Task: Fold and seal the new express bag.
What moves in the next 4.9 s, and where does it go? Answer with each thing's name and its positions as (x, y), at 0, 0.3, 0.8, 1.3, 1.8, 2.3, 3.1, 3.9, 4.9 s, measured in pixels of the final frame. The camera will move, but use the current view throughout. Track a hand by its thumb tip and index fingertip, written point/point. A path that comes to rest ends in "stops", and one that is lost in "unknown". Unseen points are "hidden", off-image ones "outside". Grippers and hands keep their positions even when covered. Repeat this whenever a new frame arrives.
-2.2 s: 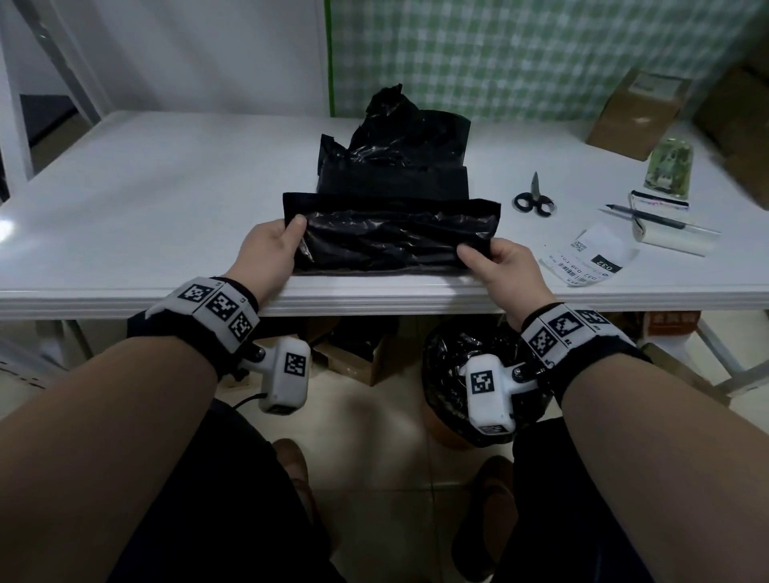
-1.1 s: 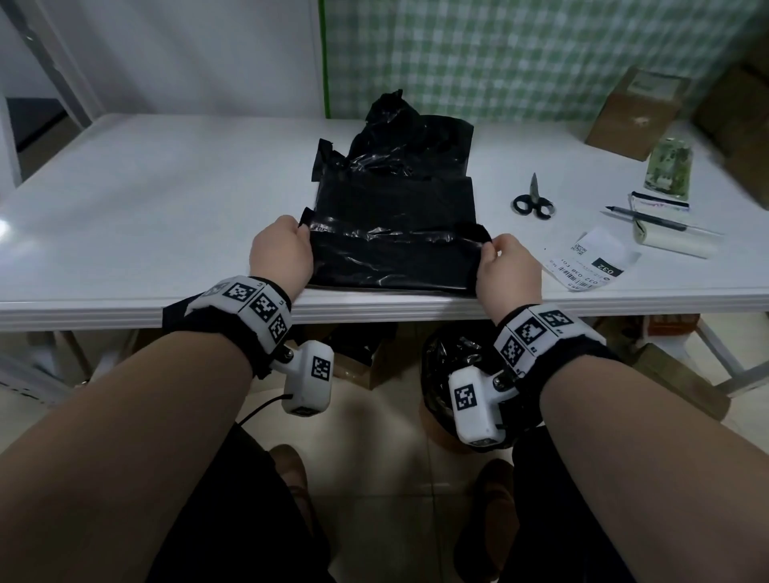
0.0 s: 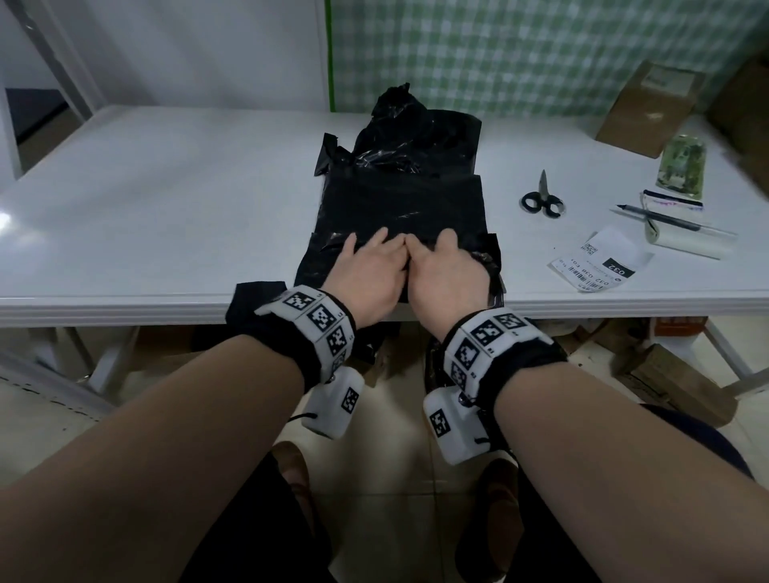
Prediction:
new black express bag: (401, 228) (402, 232) (405, 237) (404, 235) (408, 236) (412, 233) (418, 185) (460, 223) (455, 239)
white shipping label: (602, 261) (602, 261) (602, 261) (602, 261) (602, 261) (602, 261) (602, 261) (619, 246) (584, 191)
left hand: (401, 266)/(407, 238) (404, 277)/(395, 239) (379, 271)/(335, 227) (392, 275)/(381, 233) (379, 277)/(339, 241) (358, 251)/(338, 249) (355, 169)/(371, 146) (477, 169)/(471, 183) (511, 190)/(497, 192)
right hand: (419, 258)/(415, 226) (420, 266)/(434, 238) (462, 271)/(491, 254) (454, 273)/(463, 247) (488, 287)/(498, 270) (528, 265)/(505, 267) (503, 229)/(501, 225) (584, 274)/(580, 274) (634, 176)/(620, 189)

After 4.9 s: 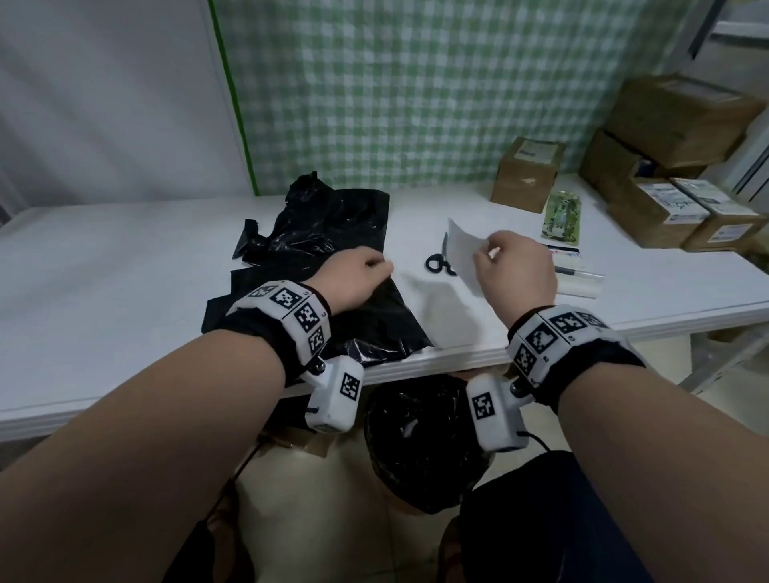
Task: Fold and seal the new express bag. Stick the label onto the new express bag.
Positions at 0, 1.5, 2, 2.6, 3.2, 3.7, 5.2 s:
new black express bag: (348, 313) (317, 305) (322, 307) (156, 259) (200, 235) (256, 255) (256, 255)
torn crumpled black bag: (324, 222) (324, 222) (324, 222) (264, 216) (304, 195) (330, 137) (287, 214)
white shipping label: (465, 255) (329, 322) (327, 316) (150, 252) (199, 224) hidden (273, 265)
left hand: (393, 265)/(387, 264) (338, 346)/(319, 299) (344, 375)/(316, 295) (199, 270)/(192, 227) (239, 244)/(251, 211) (334, 243)/(314, 185) (282, 208)/(312, 216)
right hand: (488, 246)/(482, 256) (330, 303)/(335, 288) (361, 303)/(382, 316) (300, 267)/(318, 264) (371, 228)/(377, 231) (370, 195)/(369, 202) (296, 209)/(317, 170)

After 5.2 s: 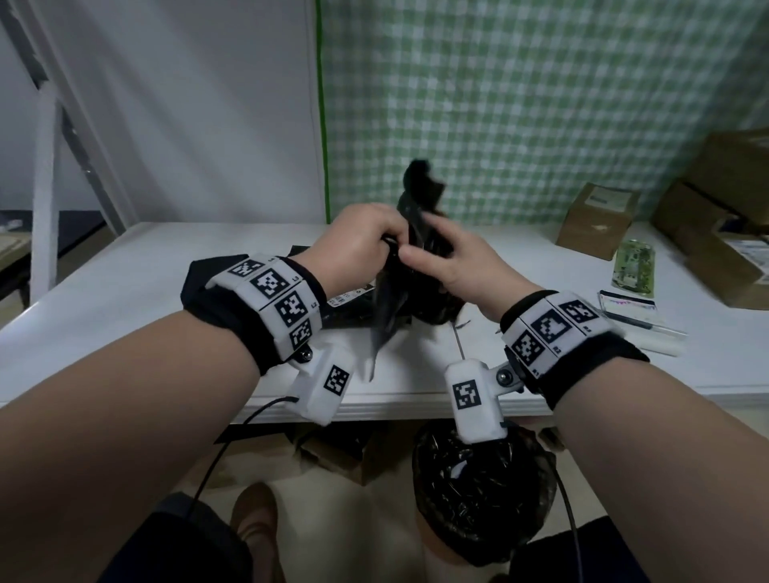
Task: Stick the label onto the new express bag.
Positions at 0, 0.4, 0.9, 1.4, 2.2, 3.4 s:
torn crumpled black bag: (415, 258) (415, 298) (456, 332) (457, 345) (487, 460) hidden
left hand: (377, 244)/(403, 253) (432, 267)/(423, 244) (451, 305)/(465, 297) (438, 318)/(445, 297) (470, 478)/(485, 441) (422, 449)/(430, 441)
right hand: (392, 247)/(409, 211) (444, 289)/(422, 257) (451, 320)/(457, 298) (499, 348)/(498, 334) (487, 476)/(489, 464) (437, 472)/(434, 477)

